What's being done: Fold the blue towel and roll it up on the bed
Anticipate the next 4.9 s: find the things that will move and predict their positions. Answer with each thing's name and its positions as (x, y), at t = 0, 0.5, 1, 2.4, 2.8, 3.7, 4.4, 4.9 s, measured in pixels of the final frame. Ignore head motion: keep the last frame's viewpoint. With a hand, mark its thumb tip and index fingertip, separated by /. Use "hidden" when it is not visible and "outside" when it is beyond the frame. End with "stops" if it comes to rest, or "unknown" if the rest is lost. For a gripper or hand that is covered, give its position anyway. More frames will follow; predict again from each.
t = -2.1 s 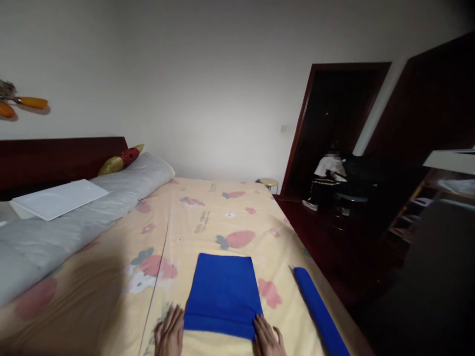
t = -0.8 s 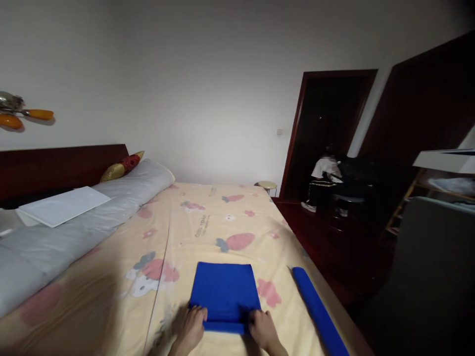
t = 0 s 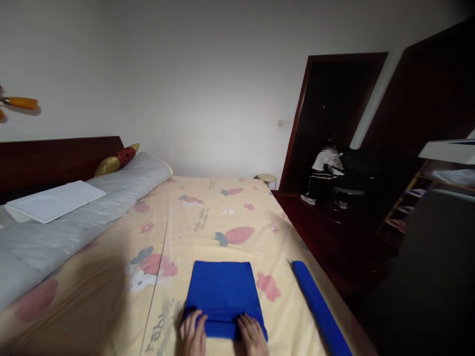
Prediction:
left hand: (200, 329)/(207, 318) (195, 328)/(202, 314) (192, 327)/(198, 310) (191, 326)/(201, 312) (196, 325)/(204, 309) (204, 324)/(210, 306) (205, 331)/(215, 311) (195, 330)/(207, 311)
right hand: (243, 334)/(235, 321) (244, 328)/(239, 314) (252, 327)/(246, 312) (254, 329)/(245, 320) (242, 326)/(234, 311) (238, 325)/(236, 308) (239, 333)/(232, 313) unknown

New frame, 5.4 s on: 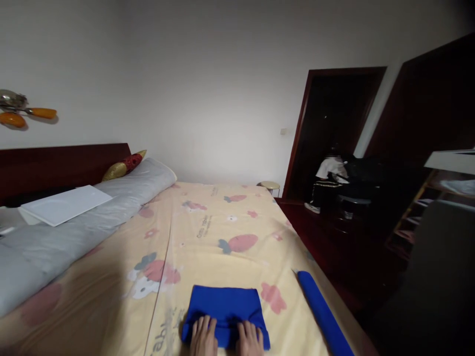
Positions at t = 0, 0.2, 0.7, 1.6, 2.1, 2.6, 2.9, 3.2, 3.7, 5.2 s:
left hand: (208, 336)/(215, 320) (213, 338)/(218, 325) (215, 338)/(222, 322) (193, 333)/(199, 313) (197, 351)/(212, 324) (210, 338)/(218, 318) (191, 328)/(194, 315) (210, 336)/(217, 323) (209, 336)/(216, 322) (188, 330)/(192, 312)

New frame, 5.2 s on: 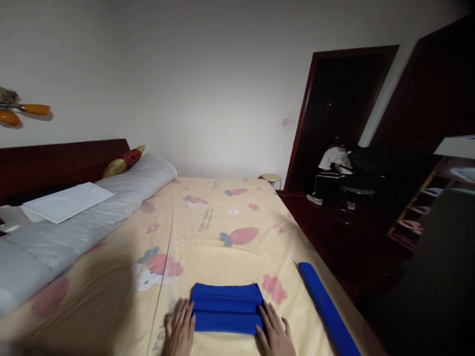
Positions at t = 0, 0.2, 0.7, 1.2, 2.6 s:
left hand: (191, 321)/(195, 304) (198, 333)/(204, 315) (201, 315)/(207, 303) (196, 314)/(197, 303) (217, 311)/(226, 292)
right hand: (258, 326)/(257, 307) (260, 340)/(251, 316) (252, 315)/(247, 308) (248, 318)/(247, 305) (229, 315)/(224, 294)

